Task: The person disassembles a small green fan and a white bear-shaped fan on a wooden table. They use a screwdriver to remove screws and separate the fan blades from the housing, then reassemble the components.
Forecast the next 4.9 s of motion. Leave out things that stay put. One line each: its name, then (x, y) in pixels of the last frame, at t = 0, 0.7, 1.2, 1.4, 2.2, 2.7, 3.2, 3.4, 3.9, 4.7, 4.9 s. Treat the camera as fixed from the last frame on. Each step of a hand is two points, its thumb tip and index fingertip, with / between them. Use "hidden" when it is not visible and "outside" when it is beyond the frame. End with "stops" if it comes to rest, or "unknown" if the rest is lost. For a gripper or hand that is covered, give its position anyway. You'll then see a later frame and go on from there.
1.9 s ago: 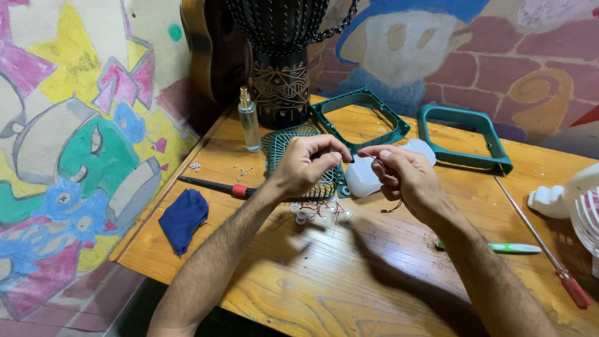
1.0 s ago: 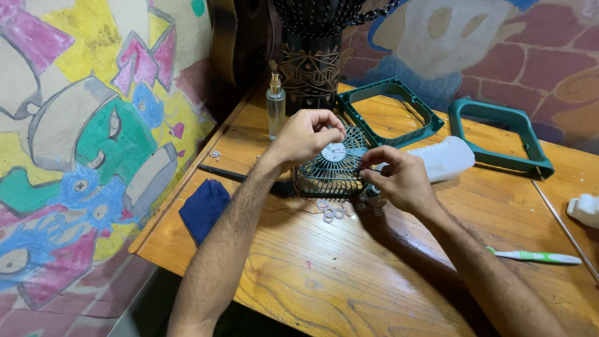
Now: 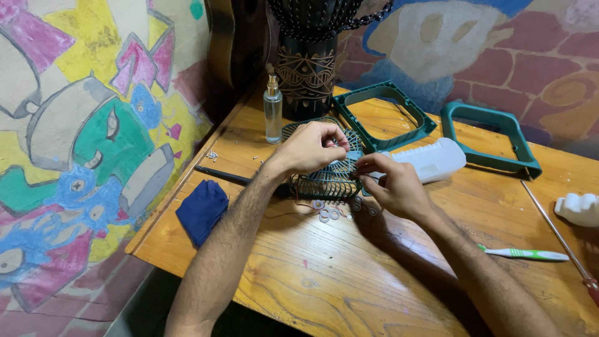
red and black wire harness: (352, 164) (350, 171) (355, 169) (356, 169) (364, 164) (361, 165) (360, 164) (359, 165) (355, 176) (364, 173) (366, 175)
left hand: (341, 155)/(341, 151) (343, 160)/(342, 154) (345, 170)/(346, 165) (346, 175)/(351, 163) (338, 168)/(341, 169) (346, 171)/(342, 169) (342, 166)/(345, 165) (340, 171)/(339, 167) (348, 182)/(336, 173) (360, 178)/(358, 168) (363, 181)/(357, 174)
right hand: (362, 178)/(358, 164) (351, 196)/(352, 180) (360, 175)/(362, 167) (364, 172)/(362, 166) (380, 159)/(375, 156) (375, 162)/(369, 159) (377, 160)/(366, 160) (372, 163)/(363, 161) (361, 178)/(357, 176) (369, 176)/(370, 170) (370, 176)/(371, 172)

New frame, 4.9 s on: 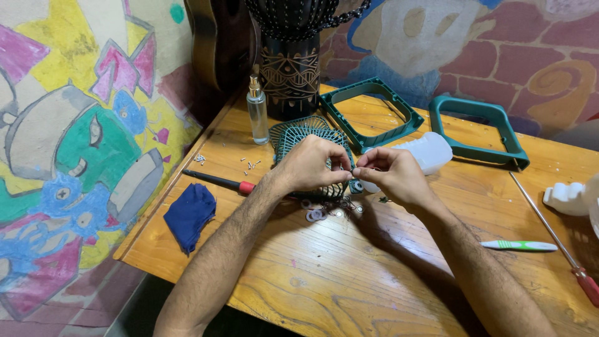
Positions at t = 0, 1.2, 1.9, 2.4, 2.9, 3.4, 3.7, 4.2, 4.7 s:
red and black wire harness: (353, 171) (357, 167) (369, 159) (369, 155) (372, 161) (314, 174) (320, 171) (320, 160) (285, 172)
left hand: (349, 178)/(344, 170) (346, 181)/(342, 173) (361, 167)/(352, 166) (365, 190)/(361, 173) (358, 179)/(356, 176) (328, 116)/(332, 121) (324, 108)/(330, 114) (307, 107)/(310, 109) (229, 152)/(226, 151)
right hand: (358, 172)/(358, 168) (365, 162)/(361, 158) (387, 131)/(374, 136) (393, 128)/(379, 131) (404, 119)/(379, 122) (329, 183)/(317, 167) (343, 162)/(319, 177) (341, 162)/(324, 187) (313, 169)/(309, 180)

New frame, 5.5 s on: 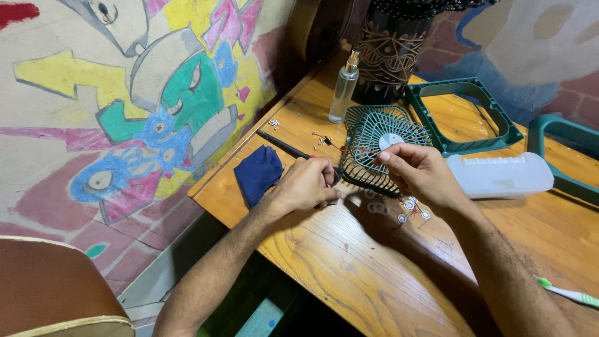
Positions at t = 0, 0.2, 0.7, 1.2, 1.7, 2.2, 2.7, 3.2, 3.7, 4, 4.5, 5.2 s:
red and black wire harness: (360, 153) (362, 150) (378, 131) (385, 127) (403, 136) (402, 137) (392, 140) (384, 148) (368, 144) (362, 146) (355, 155) (339, 168)
left hand: (339, 194)/(326, 187) (336, 192)/(319, 185) (364, 121)/(371, 111) (404, 100)/(412, 100) (415, 132)/(413, 130) (395, 129)/(395, 124) (380, 127)/(385, 116) (351, 168)/(360, 164) (329, 189)/(335, 186) (325, 182)/(338, 184) (333, 191)/(332, 183) (328, 173)/(331, 168)
right hand: (384, 157)/(378, 165) (388, 157)/(379, 163) (405, 148)/(393, 149) (419, 158)/(406, 149) (419, 145)/(421, 136) (435, 141)/(426, 140) (433, 145)/(424, 144) (404, 146)/(390, 146) (373, 138)/(364, 140) (364, 138)/(359, 141) (357, 142)/(360, 147) (357, 143)/(359, 148)

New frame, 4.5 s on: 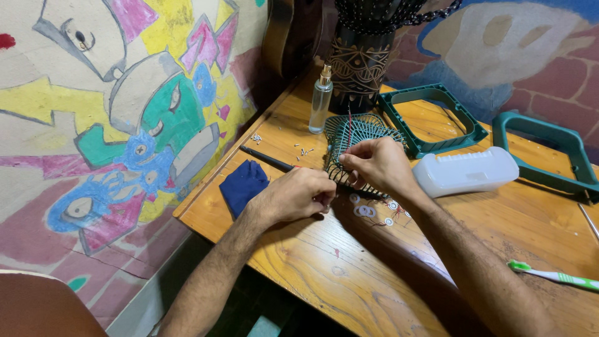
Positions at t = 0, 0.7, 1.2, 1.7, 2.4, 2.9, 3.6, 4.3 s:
red and black wire harness: (343, 168) (329, 183) (345, 189) (305, 200) stops
long red-handled screwdriver: (590, 222) (590, 222) (590, 222) (590, 222) outside outside outside outside
left hand: (325, 208)/(323, 200) (318, 191)/(321, 185) (353, 190)/(333, 189) (439, 233)/(426, 221) (539, 293)/(536, 272) (533, 271)/(523, 261) (530, 253)/(526, 237) outside
right hand: (343, 157)/(347, 162) (343, 158)/(346, 163) (364, 188)/(357, 181) (454, 223)/(449, 214) outside outside outside outside

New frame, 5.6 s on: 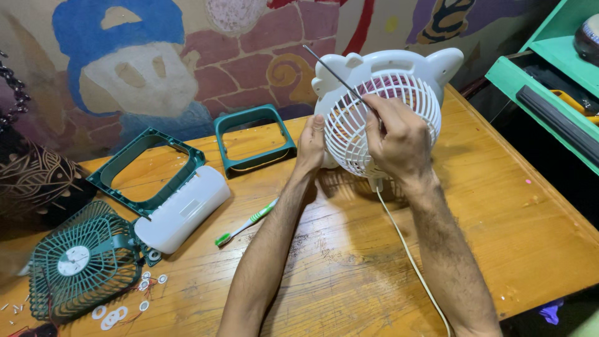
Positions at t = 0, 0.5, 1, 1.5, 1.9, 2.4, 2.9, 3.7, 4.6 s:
long red-handled screwdriver: (358, 96) (360, 91) (366, 88) (391, 91) (435, 82) (476, 73) (477, 68) (529, 99) (465, 143)
white and pink bear-shaped fan: (382, 114) (378, 107) (370, 107) (369, 112) (378, 116) (379, 123) (378, 129) (400, 122) (378, 121)
left hand: (318, 117)/(330, 120) (315, 109)/(330, 113) (309, 108)/(324, 110) (308, 107)/(327, 112) (310, 111)/(330, 112) (310, 112)/(334, 114) (308, 115)/(332, 116) (332, 117)/(338, 109) (316, 129)/(324, 108)
right hand: (370, 112)/(365, 95) (373, 110)/(369, 95) (377, 103)/(375, 91) (399, 106)/(397, 93) (437, 97)/(442, 88) (473, 92)/(483, 82) (468, 88)/(479, 72) (476, 104)/(492, 86) (446, 149)/(441, 134)

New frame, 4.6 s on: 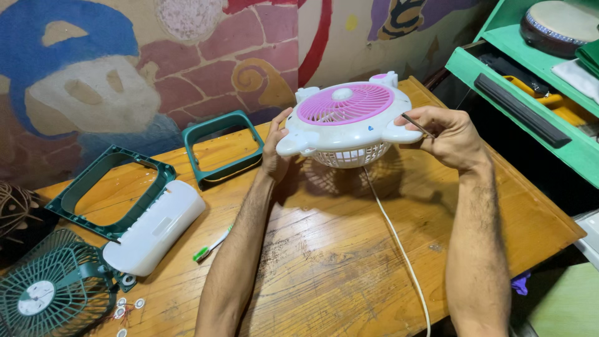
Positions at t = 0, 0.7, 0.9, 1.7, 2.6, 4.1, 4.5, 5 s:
long red-handled screwdriver: (426, 132) (415, 164) (414, 168) (397, 187) (434, 145) (408, 116) (414, 123) (398, 123)
white and pink bear-shaped fan: (344, 117) (347, 127) (348, 127) (354, 130) (351, 134) (340, 130) stops
left hand: (285, 130)/(291, 109) (289, 146)/(292, 116) (289, 147)/(292, 116) (323, 135)/(313, 113) (367, 196)/(367, 172) (366, 180)/(364, 175) (363, 184)/(361, 179) (363, 188)/(360, 180)
right hand: (411, 139)/(403, 125) (401, 169)/(409, 163) (400, 174)/(410, 166) (399, 190)/(401, 180) (432, 153)/(424, 143) (404, 125)/(384, 134) (407, 135)/(387, 139) (375, 153)/(383, 142)

